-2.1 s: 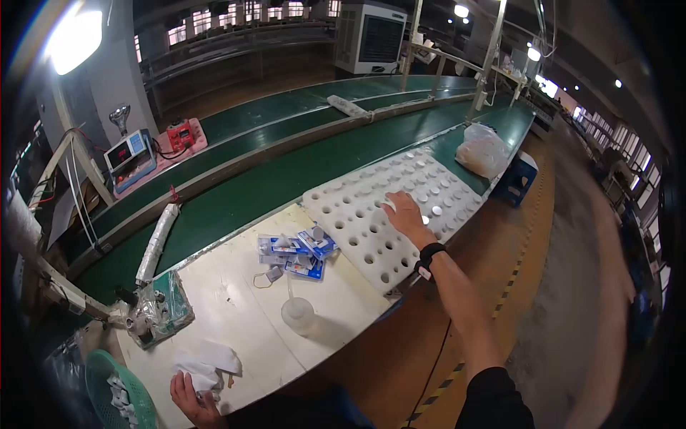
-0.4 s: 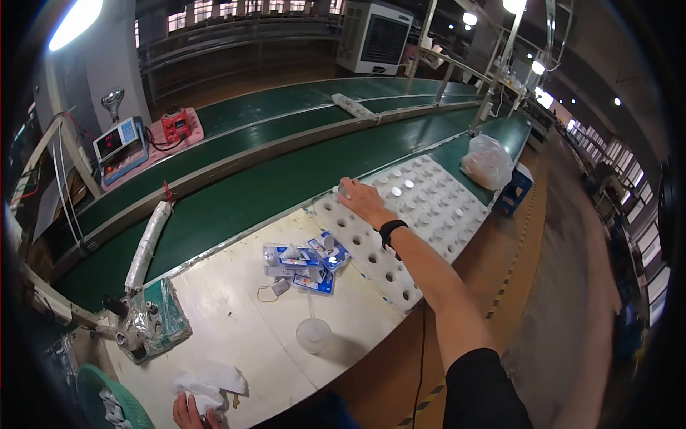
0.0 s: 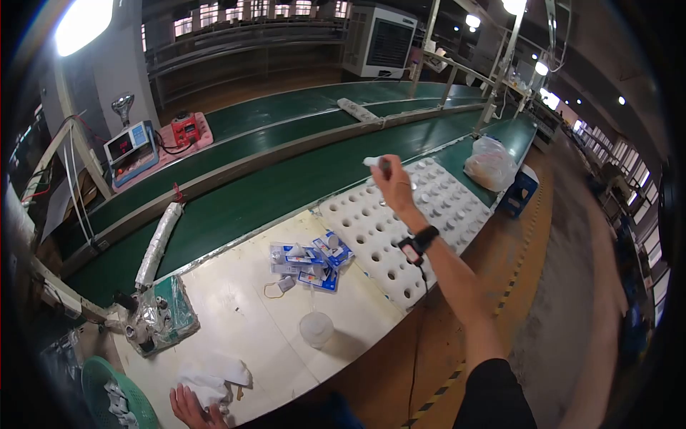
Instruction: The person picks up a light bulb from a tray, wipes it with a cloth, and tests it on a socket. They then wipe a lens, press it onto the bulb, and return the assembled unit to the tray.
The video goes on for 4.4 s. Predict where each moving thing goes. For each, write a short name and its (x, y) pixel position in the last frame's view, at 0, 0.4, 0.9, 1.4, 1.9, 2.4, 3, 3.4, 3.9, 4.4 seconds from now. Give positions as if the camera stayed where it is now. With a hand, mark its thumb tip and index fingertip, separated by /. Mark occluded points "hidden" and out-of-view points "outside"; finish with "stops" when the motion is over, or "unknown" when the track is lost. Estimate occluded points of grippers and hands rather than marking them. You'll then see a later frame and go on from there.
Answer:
white LED bulb: (376, 164) (263, 398) (191, 411) outside outside outside outside outside outside (177, 403)
white LED bulb: hidden (253, 416) outside outside outside outside outside outside outside outside
left hand: (209, 406)/(187, 391) (229, 408)/(261, 388) (163, 420)/(181, 408) outside outside/(192, 420) outside outside outside outside outside/(166, 422)
right hand: (374, 171)/(382, 163) (255, 420)/(259, 393) (184, 425)/(176, 404) outside (179, 422)/outside (176, 420)/outside outside outside/(178, 425) outside/(169, 422) (175, 413)/(159, 394)

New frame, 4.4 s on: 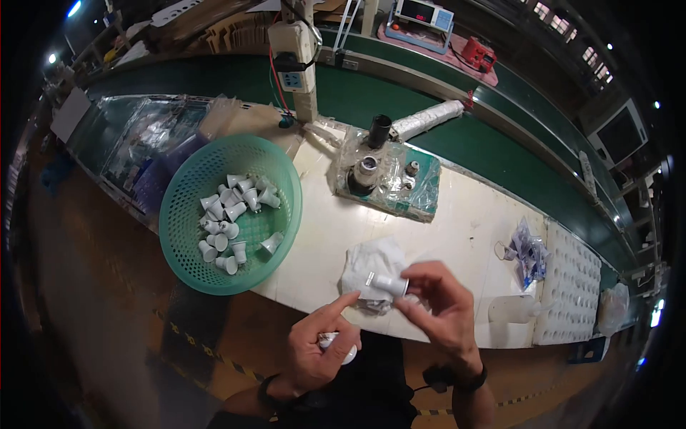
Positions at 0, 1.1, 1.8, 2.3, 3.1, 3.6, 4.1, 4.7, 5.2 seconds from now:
white LED bulb: (388, 285) (380, 312) (432, 185) (432, 185) (274, 223) stops
white LED bulb: (328, 341) (336, 333) (346, 317) (348, 322) (293, 320) (346, 344) (359, 343) stops
white LED bulb: (348, 353) (359, 343) (338, 334) (338, 339) (279, 347) (324, 367) (336, 364) (336, 362) (334, 358)
left hand: (352, 328)/(356, 301) (366, 318)/(373, 297) (337, 305)/(349, 306) (341, 317)/(347, 304) (266, 313)/(291, 305) (314, 331)/(336, 324) (334, 329)/(361, 330) (332, 322)/(350, 328) (332, 320)/(356, 328)
right hand: (400, 303)/(406, 270) (396, 326)/(388, 293) (421, 185)/(426, 176) (422, 184)/(425, 179) (313, 315)/(303, 286) (342, 368)/(333, 325) (373, 328)/(345, 324) (359, 341)/(341, 322) (369, 340)/(345, 319)

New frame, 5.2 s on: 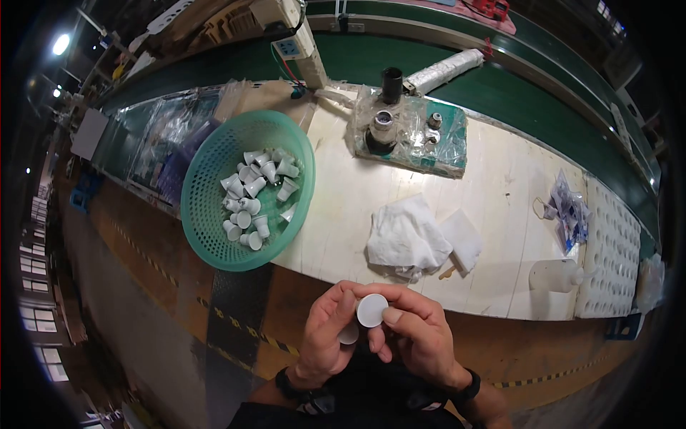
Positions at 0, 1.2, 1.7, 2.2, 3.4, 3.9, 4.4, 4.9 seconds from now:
white LED bulb: (372, 310) (376, 313) (347, 306) hidden (344, 306) (354, 303) (355, 307) (351, 302)
white LED bulb: (347, 332) (348, 332) (328, 330) hidden (321, 329) (329, 326) (332, 328) (329, 323)
white cloth: (407, 236) (407, 236) (396, 229) (367, 303) (393, 249) stops
left hand: (343, 290)/(374, 299) (356, 294)/(379, 297) (325, 300)/(337, 286) (346, 300)/(361, 287) (316, 285)/(348, 298) (321, 281)/(353, 290) (326, 290)/(356, 290) (321, 280)/(354, 288)
right hand: (384, 312)/(360, 288) (395, 281)/(367, 293) (395, 258)/(393, 232) (360, 299)/(354, 272) (386, 276)/(389, 248) (375, 313)/(363, 288) (373, 310)/(363, 287) (375, 302)/(363, 289)

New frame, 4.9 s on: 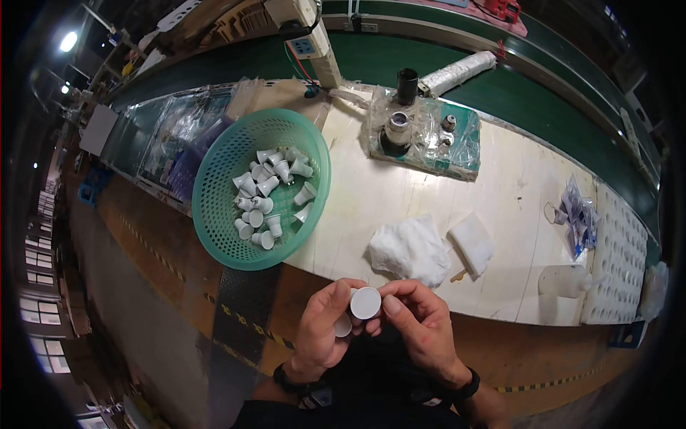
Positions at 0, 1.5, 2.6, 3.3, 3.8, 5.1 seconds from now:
white LED bulb: (366, 304) (363, 295) (392, 306) (460, 139) (473, 140) (283, 199)
white LED bulb: (342, 325) (343, 320) (339, 336) (367, 299) (363, 293) (374, 324)
left hand: (335, 282)/(368, 290) (335, 276)/(368, 281) (336, 296)/(375, 300) (361, 297)/(374, 276) (361, 303)/(360, 282) (329, 326)/(360, 310)
right hand: (389, 304)/(377, 292) (383, 309)/(369, 278) (400, 319)/(384, 290) (458, 137)/(464, 133) (460, 136)/(465, 134) (379, 343)/(378, 303)

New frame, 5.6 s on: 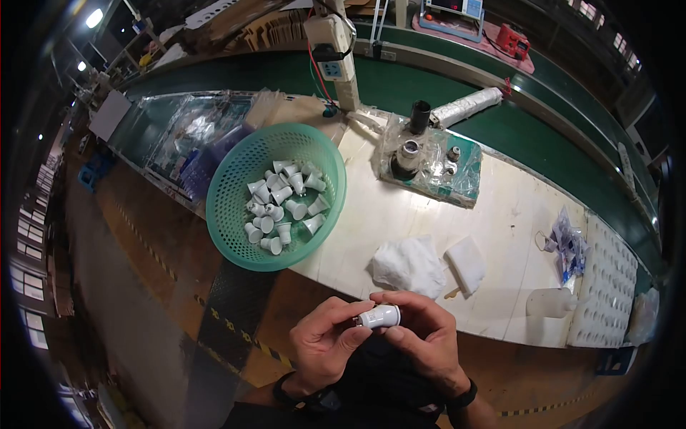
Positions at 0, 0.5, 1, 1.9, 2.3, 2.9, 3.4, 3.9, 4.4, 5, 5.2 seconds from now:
white LED bulb: (379, 316) (378, 317) (397, 320) (396, 322) (382, 312) (388, 327) (367, 316) (370, 316) (397, 326) (398, 324) (394, 320)
white cloth: (407, 266) (407, 266) (407, 266) (407, 266) (407, 262) (408, 303) (412, 284) (406, 276) stops
white sponge pad: (465, 265) (465, 265) (444, 298) (454, 275) (469, 259) stops
left hand: (369, 334)/(369, 302) (371, 323)/(380, 295) (391, 327)/(394, 304) (393, 329)/(393, 304) (388, 326)/(374, 291) (393, 338)/(377, 303) (379, 328)/(349, 288) (380, 326)/(359, 296) (393, 330)/(395, 313) (391, 328)/(401, 313) (397, 330)/(396, 304)
right hand: (388, 332)/(387, 297) (445, 292)/(461, 261) (450, 324)/(448, 292) (445, 291)/(452, 266) (415, 282)/(413, 260) (417, 299)/(402, 288) (404, 300)/(411, 276) (406, 299)/(413, 263) (410, 318)/(384, 307) (415, 320)/(392, 304) (413, 326)/(400, 300)

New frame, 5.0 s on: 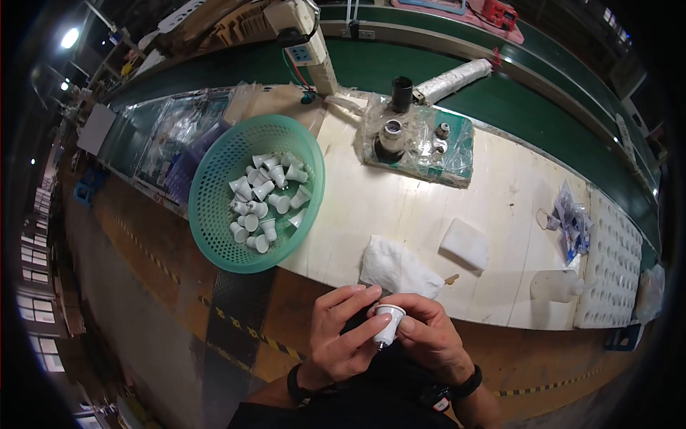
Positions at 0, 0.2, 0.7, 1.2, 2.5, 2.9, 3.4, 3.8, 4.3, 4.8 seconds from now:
white LED bulb: (387, 324) (382, 320) (384, 320) (381, 316) (382, 322) (385, 331) (386, 326) (370, 337) (370, 338) (376, 338)
left hand: (381, 328)/(388, 313) (386, 330)/(382, 303) (377, 321)/(381, 305) (380, 317)/(389, 300) (379, 328)/(392, 303) (377, 330)/(398, 302) (379, 328)/(396, 299) (360, 335)/(383, 310) stops
right hand: (404, 319)/(380, 302) (403, 327)/(388, 299) (386, 342)/(393, 301) (390, 336)/(390, 299) (413, 297)/(394, 307) (395, 304)/(384, 313) (398, 305)/(383, 313) (382, 320)/(372, 322) (393, 319)/(376, 322) (390, 321)/(379, 322)

